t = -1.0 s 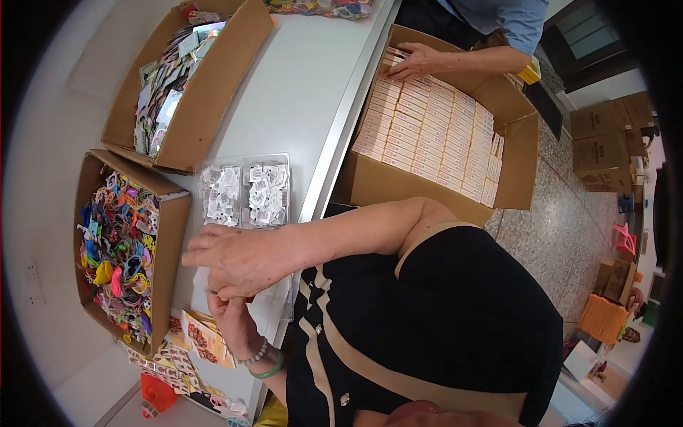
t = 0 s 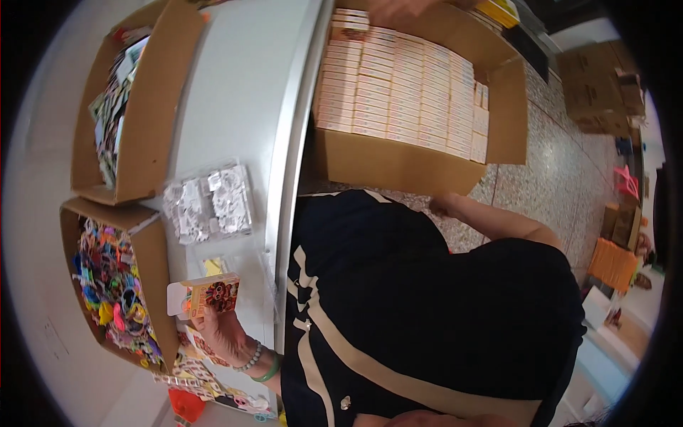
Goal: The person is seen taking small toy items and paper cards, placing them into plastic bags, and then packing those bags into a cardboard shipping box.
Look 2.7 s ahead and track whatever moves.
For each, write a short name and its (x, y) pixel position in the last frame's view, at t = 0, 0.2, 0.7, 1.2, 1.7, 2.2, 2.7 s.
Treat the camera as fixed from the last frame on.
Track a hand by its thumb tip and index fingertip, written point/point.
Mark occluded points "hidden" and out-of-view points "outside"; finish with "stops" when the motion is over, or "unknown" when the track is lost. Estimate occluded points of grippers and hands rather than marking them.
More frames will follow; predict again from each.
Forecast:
small orange printed carton: (207, 297) (209, 278) (235, 265) (259, 251) (255, 248) (254, 242) (269, 236)
large cardboard shipping box flap: (400, 165) (400, 165) (398, 175) (396, 136) (398, 142) stops
left hand: (204, 311)/(187, 290) (205, 290)/(186, 268) (228, 280)/(211, 255) (253, 264)/(235, 235) (249, 263)/(234, 230) (248, 254)/(235, 222) (265, 249)/(250, 210)
right hand: (428, 209)/(425, 203) (441, 194)/(438, 192) (437, 201)/(430, 200) (484, 141)/(467, 151) (412, 163)/(412, 161) (399, 134)/(394, 129) (404, 171)/(398, 165)

